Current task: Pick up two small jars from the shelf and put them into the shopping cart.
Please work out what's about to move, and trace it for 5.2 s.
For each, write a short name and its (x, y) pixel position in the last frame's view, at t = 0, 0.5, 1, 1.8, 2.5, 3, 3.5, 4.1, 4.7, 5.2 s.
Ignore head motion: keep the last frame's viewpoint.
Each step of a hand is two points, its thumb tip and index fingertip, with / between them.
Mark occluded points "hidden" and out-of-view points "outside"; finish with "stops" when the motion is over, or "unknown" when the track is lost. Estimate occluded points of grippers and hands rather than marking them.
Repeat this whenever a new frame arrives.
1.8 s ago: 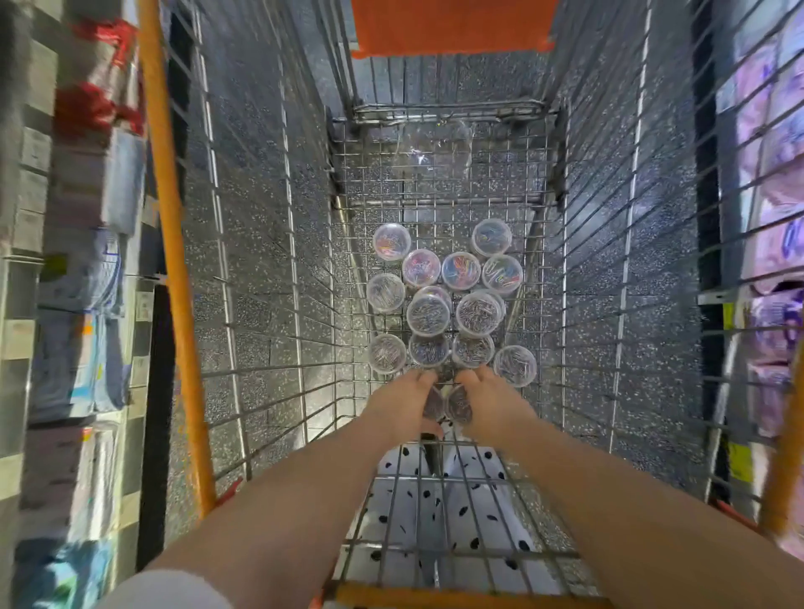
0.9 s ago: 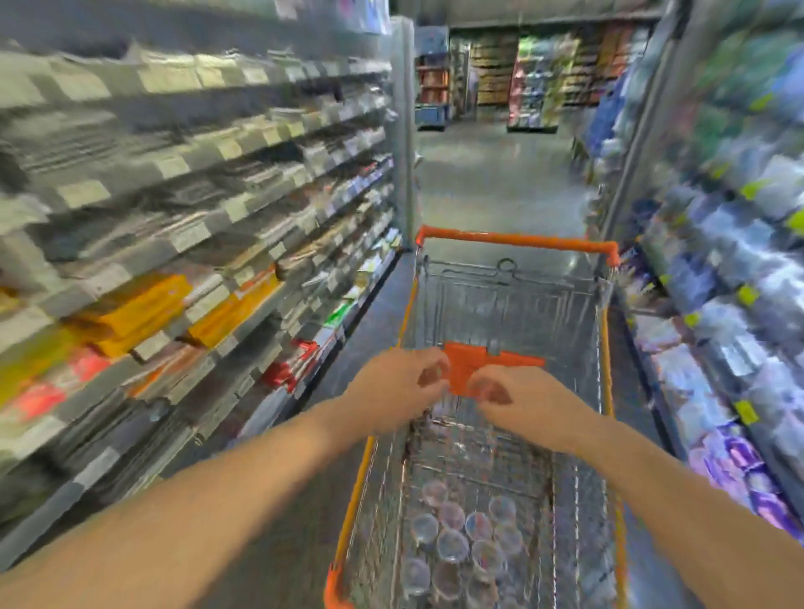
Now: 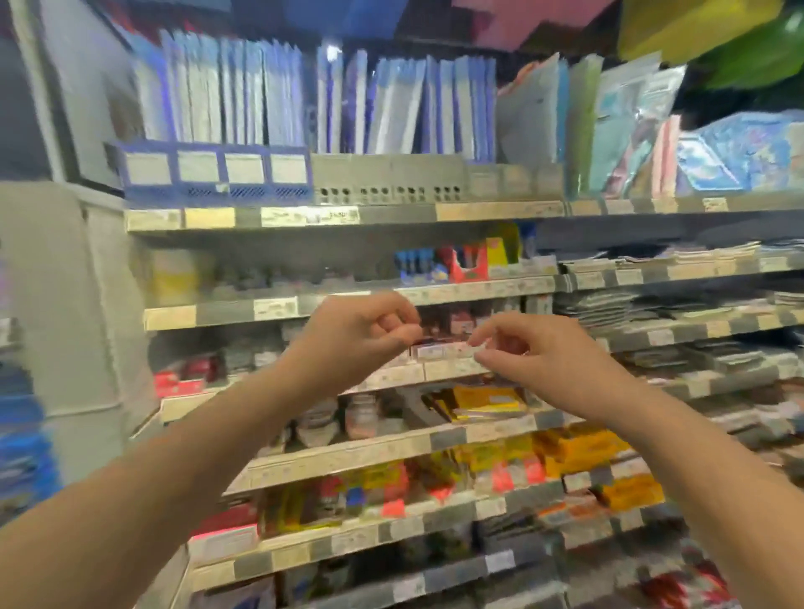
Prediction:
clear jars of silver paper clips: hidden hidden (305, 273) (305, 285) (308, 284) (313, 272) (317, 263) (389, 314) outside hidden
clear paper clip jar with barcode label: hidden (331, 277) (331, 277) (331, 282) (332, 281) (336, 269) (343, 260) (424, 321) hidden hidden
left hand: (418, 331)/(421, 329) (302, 284)/(305, 267) (313, 282)/(315, 259) (311, 286)/(314, 272) (315, 290)/(310, 277) (321, 281)/(320, 262) (327, 273)/(323, 246) (396, 338)/(412, 285) outside unknown
right hand: (471, 349)/(465, 347) (345, 282)/(343, 282) (332, 274)/(325, 265) (327, 287)/(320, 273) (326, 288)/(318, 274) (331, 278)/(325, 263) (337, 272)/(333, 256) (413, 343)/(408, 304) unknown

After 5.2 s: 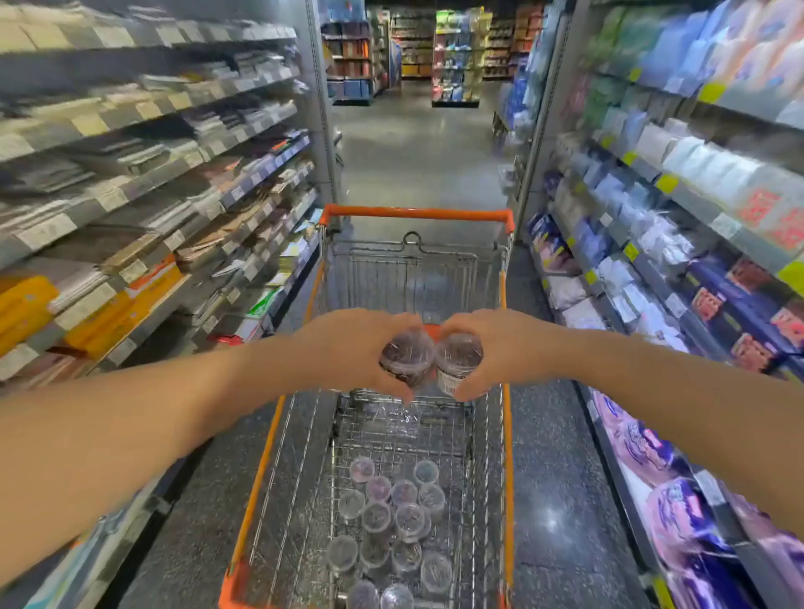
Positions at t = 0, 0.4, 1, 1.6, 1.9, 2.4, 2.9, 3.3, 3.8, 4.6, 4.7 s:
clear jars of silver paper clips: (408, 357) (383, 386) (397, 475) (401, 483) stops
clear paper clip jar with barcode label: (459, 362) (411, 391) (424, 466) (421, 479) (427, 487) stops
left hand: (421, 391)/(429, 320) (388, 406)/(395, 366) (403, 490)/(400, 458) (410, 489)/(408, 462) (413, 442)/(416, 416) (413, 300)/(419, 278) (139, 172)/(155, 145) unknown
right hand: (449, 394)/(428, 337) (402, 413)/(400, 378) (417, 480)/(426, 453) (406, 484)/(419, 462) (406, 445)/(415, 423) (404, 299)/(419, 292) (207, 178)/(192, 162) unknown

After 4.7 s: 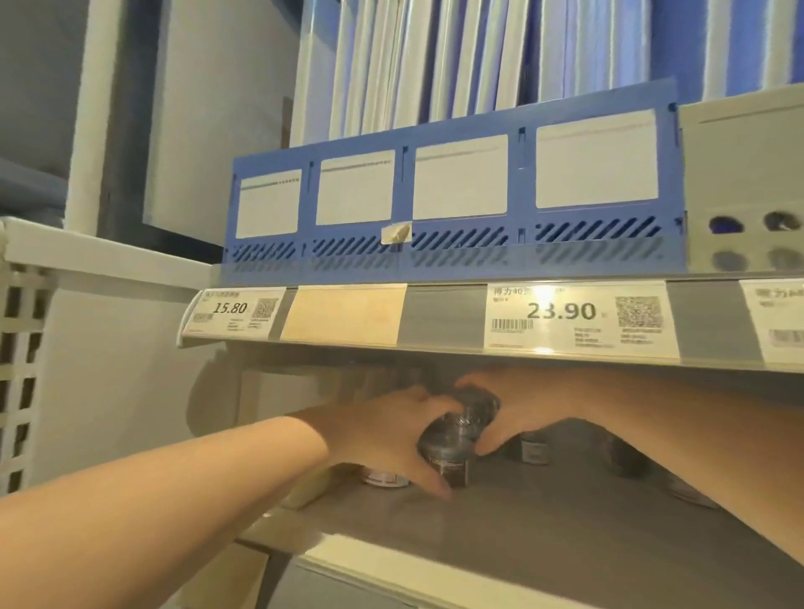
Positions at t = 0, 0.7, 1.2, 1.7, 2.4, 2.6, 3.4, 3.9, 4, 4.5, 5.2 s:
clear jar of colored pins: (446, 455) (457, 465) (469, 480) (494, 471) hidden hidden hidden hidden hidden hidden hidden
clear jar of metal clips: (474, 409) (466, 421) (498, 431) (573, 452) hidden hidden hidden hidden hidden hidden hidden
left hand: (453, 487)/(468, 401) (477, 491)/(453, 444) (489, 511)/(465, 451) (518, 518)/(495, 443) unknown
right hand: (471, 451)/(445, 389) (438, 418)/(442, 393) (488, 447)/(474, 404) (554, 467)/(541, 418) unknown

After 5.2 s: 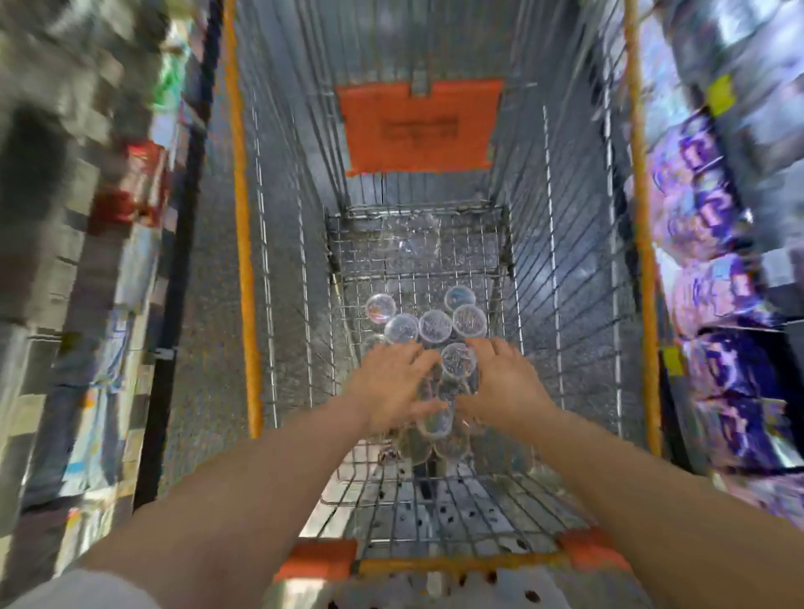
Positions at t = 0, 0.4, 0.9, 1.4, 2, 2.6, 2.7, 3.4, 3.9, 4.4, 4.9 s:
left hand: (448, 400)/(438, 353) (467, 355)/(454, 287) unknown
right hand: (447, 396)/(463, 336) (447, 351)/(452, 285) unknown

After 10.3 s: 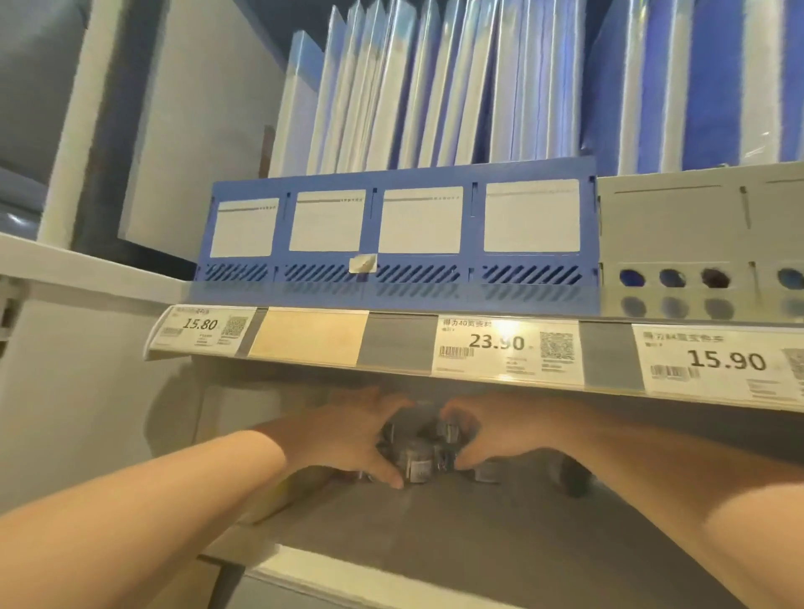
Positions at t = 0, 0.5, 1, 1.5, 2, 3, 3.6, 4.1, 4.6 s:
stacked clear jars of colored clips: (381, 446) (381, 454) (392, 447) (451, 472) (555, 527) (527, 498) hidden hidden hidden
small clear jar with white label: (420, 462) (411, 462) (425, 478) (494, 521) (619, 576) (630, 518) hidden hidden hidden
left hand: (405, 480)/(418, 396) (396, 467)/(391, 418) (395, 478)/(406, 416) (467, 513)/(483, 437) (602, 574)/(577, 480) (570, 524)/(562, 429) unknown
right hand: (451, 461)/(434, 419) (390, 472)/(390, 441) (400, 484)/(404, 460) (461, 530)/(441, 481) (580, 606)/(555, 554) (586, 535)/(607, 482) unknown

